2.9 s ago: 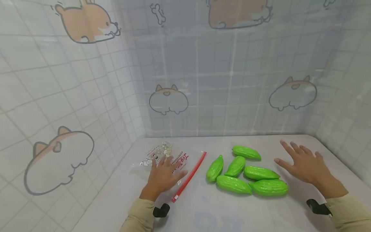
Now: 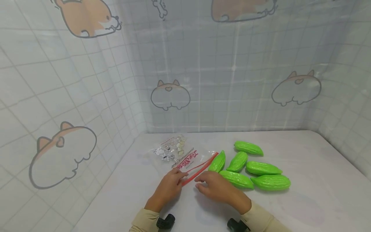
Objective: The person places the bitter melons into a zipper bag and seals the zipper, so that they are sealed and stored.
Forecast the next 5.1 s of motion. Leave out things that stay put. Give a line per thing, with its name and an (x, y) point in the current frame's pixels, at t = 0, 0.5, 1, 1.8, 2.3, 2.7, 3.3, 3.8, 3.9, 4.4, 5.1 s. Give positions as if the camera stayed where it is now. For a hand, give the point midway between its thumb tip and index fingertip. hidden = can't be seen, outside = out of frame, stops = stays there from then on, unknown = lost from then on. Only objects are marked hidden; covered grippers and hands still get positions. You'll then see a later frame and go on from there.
left hand: (177, 180) (177, 179) (177, 176) (172, 173) stops
right hand: (188, 185) (184, 183) (184, 186) (186, 188) (186, 185) (195, 182) (230, 171) (256, 168) (259, 168) (268, 171) (271, 178)

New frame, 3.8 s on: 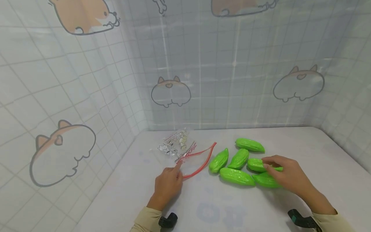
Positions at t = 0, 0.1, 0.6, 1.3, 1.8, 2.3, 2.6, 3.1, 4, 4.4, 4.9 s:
green bitter melon: (268, 180) (268, 180) (268, 180) (274, 180) (273, 180) (272, 179) (272, 177) (271, 174) (269, 169) (267, 167) (267, 165)
right hand: (257, 165) (260, 165) (269, 168) (272, 175) (271, 177) (271, 180) (271, 179) (270, 174) (268, 171) (267, 170) (267, 168)

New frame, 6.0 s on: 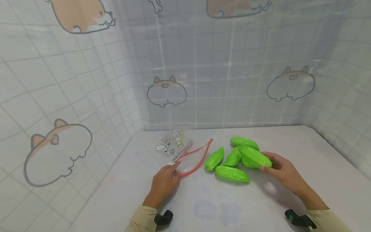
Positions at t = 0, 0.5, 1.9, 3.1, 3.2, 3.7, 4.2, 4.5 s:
green bitter melon: (255, 157) (251, 154) (231, 152) (210, 158) (209, 158) (202, 157) (198, 156) (198, 156)
right hand: (254, 161) (251, 159) (230, 156) (207, 158) (205, 158) (195, 159) (190, 159) (190, 159)

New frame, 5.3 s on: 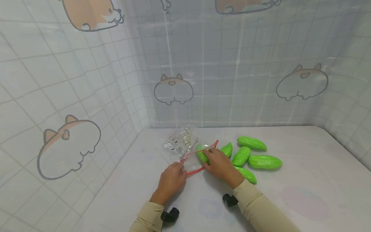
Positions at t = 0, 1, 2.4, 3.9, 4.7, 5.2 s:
green bitter melon: (246, 175) (246, 175) (246, 175) (239, 175) (237, 177) (235, 176)
right hand: (196, 159) (192, 169) unknown

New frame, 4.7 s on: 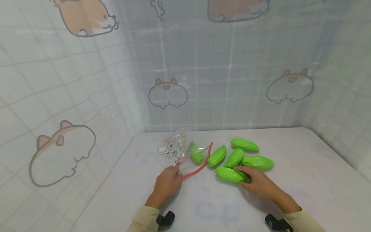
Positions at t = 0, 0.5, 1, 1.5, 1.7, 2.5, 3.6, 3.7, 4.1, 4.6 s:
green bitter melon: (232, 175) (231, 174) (228, 172) (227, 171) (226, 171) (213, 169) (206, 170) (207, 170) (203, 166) (202, 163)
right hand: (229, 177) (229, 177) (227, 175) (226, 174) (224, 174) (211, 173) (203, 173) (202, 173) (199, 171) (197, 169)

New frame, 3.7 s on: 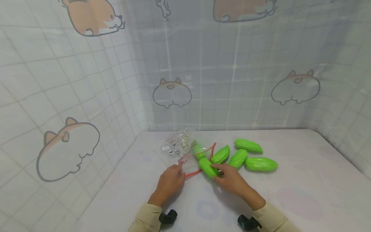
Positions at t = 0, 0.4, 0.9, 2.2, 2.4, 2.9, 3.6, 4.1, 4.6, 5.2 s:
green bitter melon: (209, 169) (206, 165) (205, 163) (203, 162) (204, 163) (204, 162) (202, 158) (202, 155) (201, 153) (200, 151)
right hand: (205, 173) (202, 170) (200, 168) (200, 182) (199, 184) (199, 183) (196, 178) (194, 176) (193, 174) (191, 171)

